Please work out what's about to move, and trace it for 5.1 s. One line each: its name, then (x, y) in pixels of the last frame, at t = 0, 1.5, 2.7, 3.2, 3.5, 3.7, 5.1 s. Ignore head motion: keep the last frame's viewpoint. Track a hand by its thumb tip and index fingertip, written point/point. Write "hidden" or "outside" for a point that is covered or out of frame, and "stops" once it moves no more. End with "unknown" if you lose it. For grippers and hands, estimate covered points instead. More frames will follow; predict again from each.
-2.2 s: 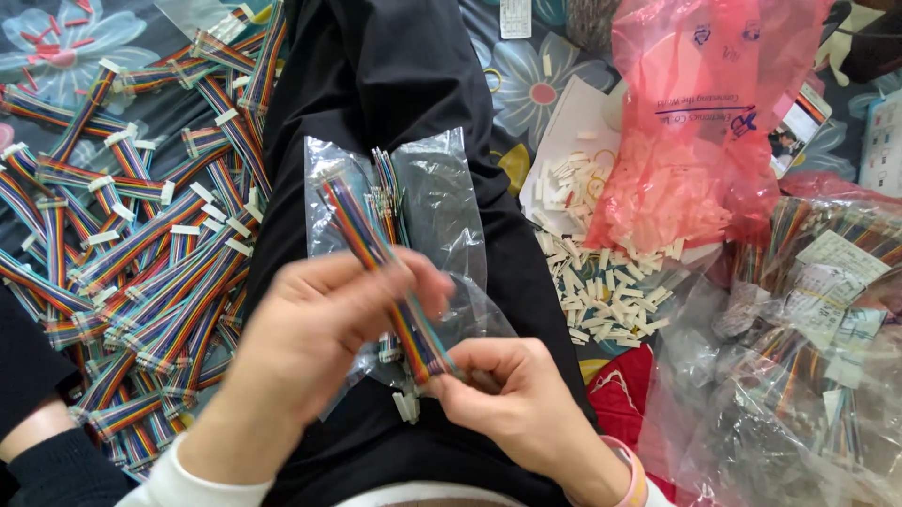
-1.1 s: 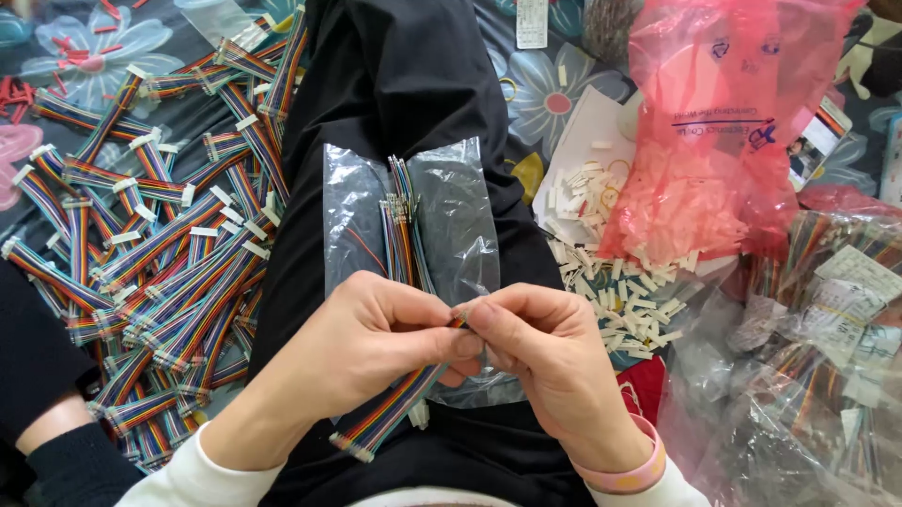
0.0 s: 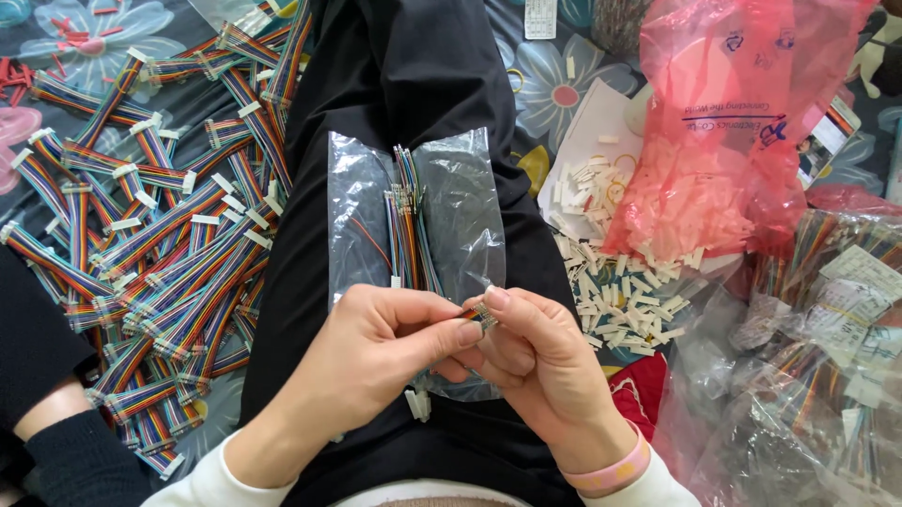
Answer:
rainbow ribbon cable: (402, 369) (396, 356) (366, 384) (349, 400) stops
left hand: (468, 333)/(483, 337) (462, 330)/(479, 328) (447, 381)/(466, 390) (438, 385)/(442, 401) (431, 384)/(432, 401) (438, 383)/(436, 397) (438, 386)/(439, 401)
right hand: (503, 296)/(501, 326) (509, 304)/(489, 328) (474, 365)/(439, 334) (485, 364)/(461, 348) (482, 363)/(455, 345) (486, 344)/(453, 327) (481, 367)/(456, 355)

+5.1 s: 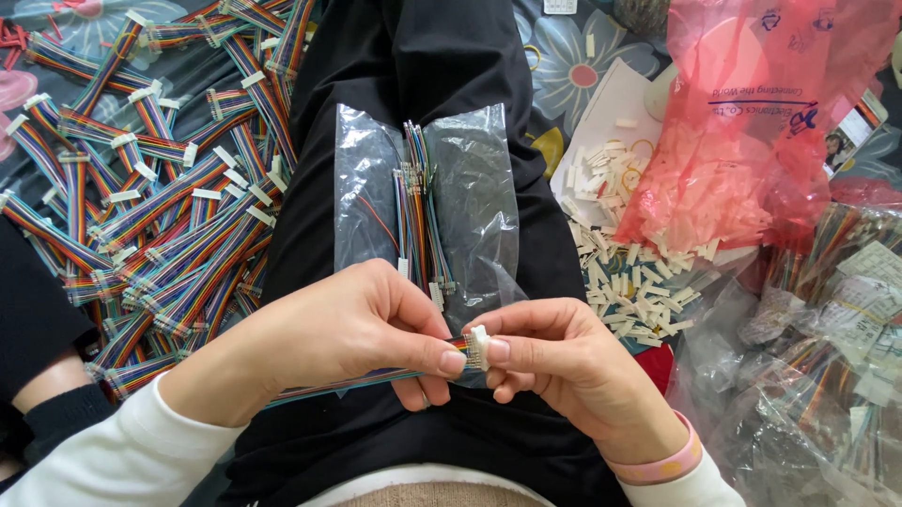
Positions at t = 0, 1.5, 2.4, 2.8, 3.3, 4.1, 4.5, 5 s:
small white connector housing: (479, 346) (477, 341) (474, 345) (469, 351) (469, 350) (465, 349) (461, 338) (460, 352)
left hand: (453, 366)/(453, 382) (451, 368)/(445, 383) (449, 365)/(443, 383) (446, 371)/(440, 386) (446, 374)/(442, 386) (444, 368)/(439, 384) (446, 360)/(449, 381) (436, 366)/(426, 395)
right hand: (496, 349)/(470, 337) (494, 345)/(469, 326) (490, 352)/(467, 332) (481, 356)/(464, 346) (488, 351)/(469, 341) (473, 351)/(460, 346) (468, 346)/(457, 337) (463, 359)/(453, 348)

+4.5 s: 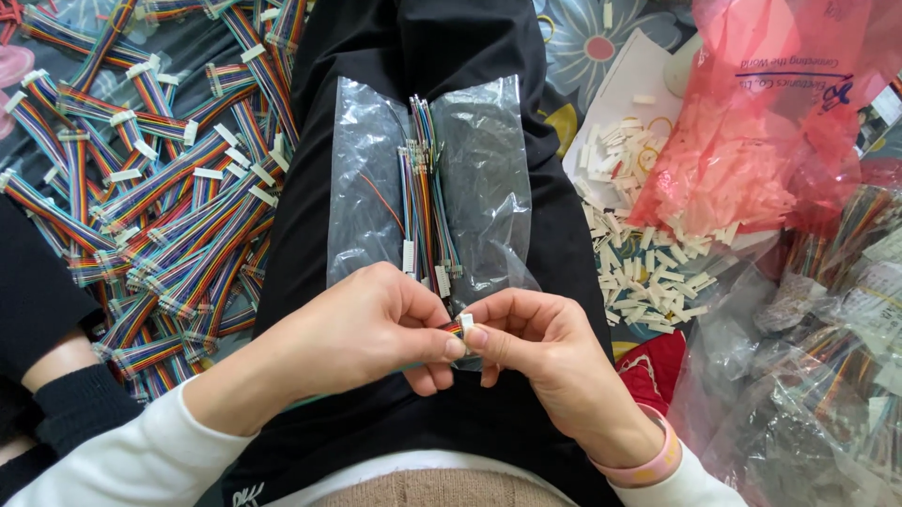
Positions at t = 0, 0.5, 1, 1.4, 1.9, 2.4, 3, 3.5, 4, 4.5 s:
rainbow ribbon cable: (361, 366) (358, 360) (369, 339) (369, 335) (373, 324) (356, 312) (205, 183) stops
rainbow ribbon cable: hidden hidden hidden hidden hidden hidden hidden (433, 242) (477, 188) (486, 164)
small white connector housing: (467, 330) (465, 343) (477, 320) (475, 318) (481, 310) (465, 296) (268, 134) stops
handful of white connector housings: hidden hidden hidden hidden hidden hidden (647, 272) (677, 289) (640, 257) (509, 311)
left hand: (451, 351)/(454, 372) (441, 358)/(430, 386) (453, 332)/(436, 358) (454, 332)/(439, 339) (450, 338)/(442, 304) (435, 330)/(443, 315) (418, 270)/(421, 258) (444, 342)/(447, 330) (404, 285)/(413, 256) (462, 299)/(445, 239)
right hand: (473, 337)/(462, 328) (468, 350)/(458, 339) (484, 327)/(473, 316) (484, 323)/(471, 312) (488, 314)/(474, 305) (501, 322)/(476, 303) (625, 280)/(641, 268) (704, 260)/(686, 251) (665, 185)/(642, 175) (513, 239)/(472, 240)

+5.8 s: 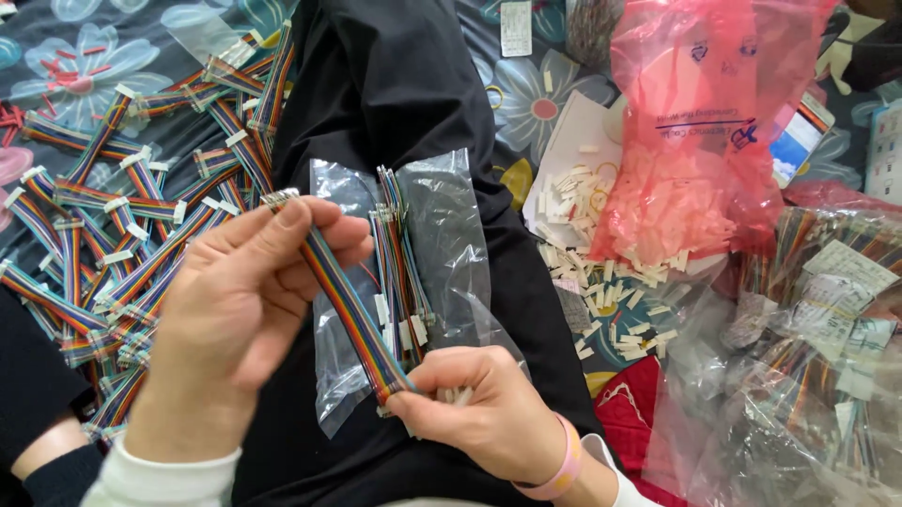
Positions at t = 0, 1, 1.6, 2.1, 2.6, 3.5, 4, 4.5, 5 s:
rainbow ribbon cable: (342, 300) (375, 403) (381, 392) (376, 410) (375, 368) (365, 377) (364, 377) (363, 394) (363, 388)
handful of white connector housings: (454, 396) (497, 364) (497, 364) (497, 364) (493, 372) (492, 373) (486, 367) (478, 360) (483, 378)
left hand: (291, 213)/(324, 212) (436, 351)/(450, 357) (436, 354)/(452, 364) (438, 354)/(457, 368) (419, 342)/(438, 343) (422, 339)/(439, 336) (417, 339)/(437, 337) (412, 343)/(431, 349) (411, 346)/(431, 346)
right hand: (398, 411)/(395, 413) (462, 315)/(441, 326) (466, 316)/(443, 326) (463, 313)/(445, 330) (465, 317)/(440, 323) (458, 330)/(440, 320) (462, 313)/(439, 329) (467, 301)/(428, 304) (450, 338)/(431, 327)

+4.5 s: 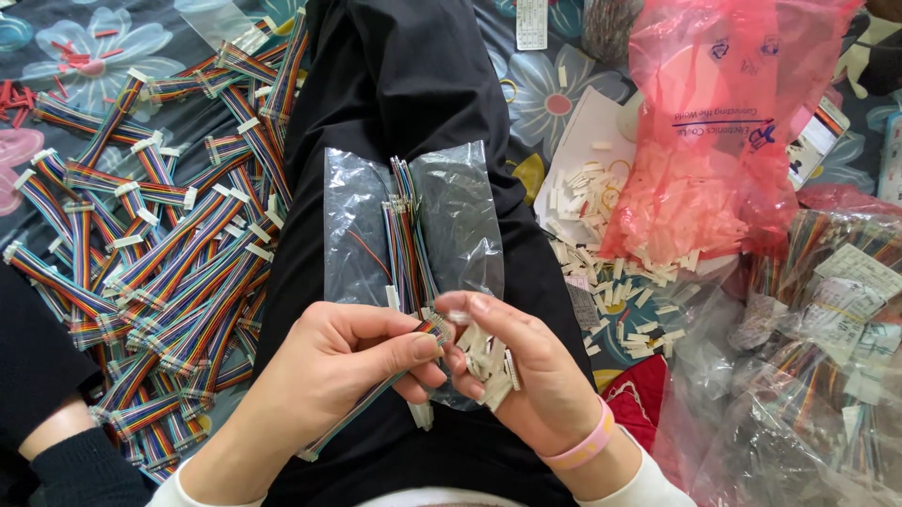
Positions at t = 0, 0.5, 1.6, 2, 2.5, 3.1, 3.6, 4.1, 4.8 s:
rainbow ribbon cable: (374, 394) (378, 388) (361, 393) (341, 421) (335, 419) (332, 412) (326, 404) (327, 396) (329, 380)
handful of white connector housings: (489, 363) (493, 381) (507, 382) (520, 386) (515, 385) (506, 366) (494, 359) (496, 364) (496, 354)
small white connector housing: hidden (466, 331) (449, 352) (459, 375) (453, 373) (445, 366) (439, 359) (439, 363) (443, 343)
left hand: (423, 344)/(442, 350) (422, 348)/(441, 348) (436, 387)/(452, 388) (431, 396)/(433, 411) (429, 393)/(425, 411) (423, 386)/(416, 406) (423, 377)/(419, 396) (416, 383)/(403, 414) (418, 362)/(401, 393)
right hand: (479, 303)/(439, 306) (461, 340)/(442, 328) (463, 368)/(439, 355) (479, 372)/(454, 361) (475, 370)/(450, 360) (461, 368)/(447, 358) (451, 367)/(443, 359) (447, 376)/(437, 367) (454, 353)/(448, 338)

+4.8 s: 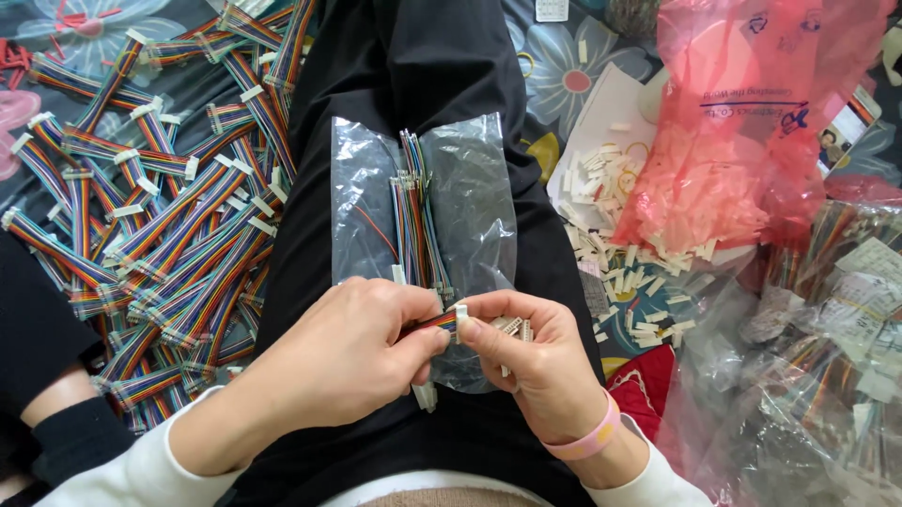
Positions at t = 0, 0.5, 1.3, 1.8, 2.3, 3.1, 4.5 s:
rainbow ribbon cable: (345, 352) (180, 244) (173, 209) stops
rainbow ribbon cable: hidden hidden (441, 258) (438, 243) (424, 270) (403, 373) (402, 383)
handful of white connector housings: (512, 335) (539, 334) (508, 382) (516, 371) (510, 367) (538, 314) (522, 336)
small white connector housing: (461, 321) (244, 202) (235, 192) stops
left hand: (433, 339)/(416, 370) (366, 298)/(366, 275) (431, 352)/(419, 345) (459, 358)/(494, 319) (453, 309)/(477, 321) (464, 316)/(472, 342) (466, 336)/(483, 350)
right hand: (469, 333)/(462, 318) (533, 268)/(495, 285) (463, 354)/(446, 363) (468, 359)/(459, 366) (462, 374)/(456, 384) (484, 299)/(455, 285) (517, 289)/(501, 291)

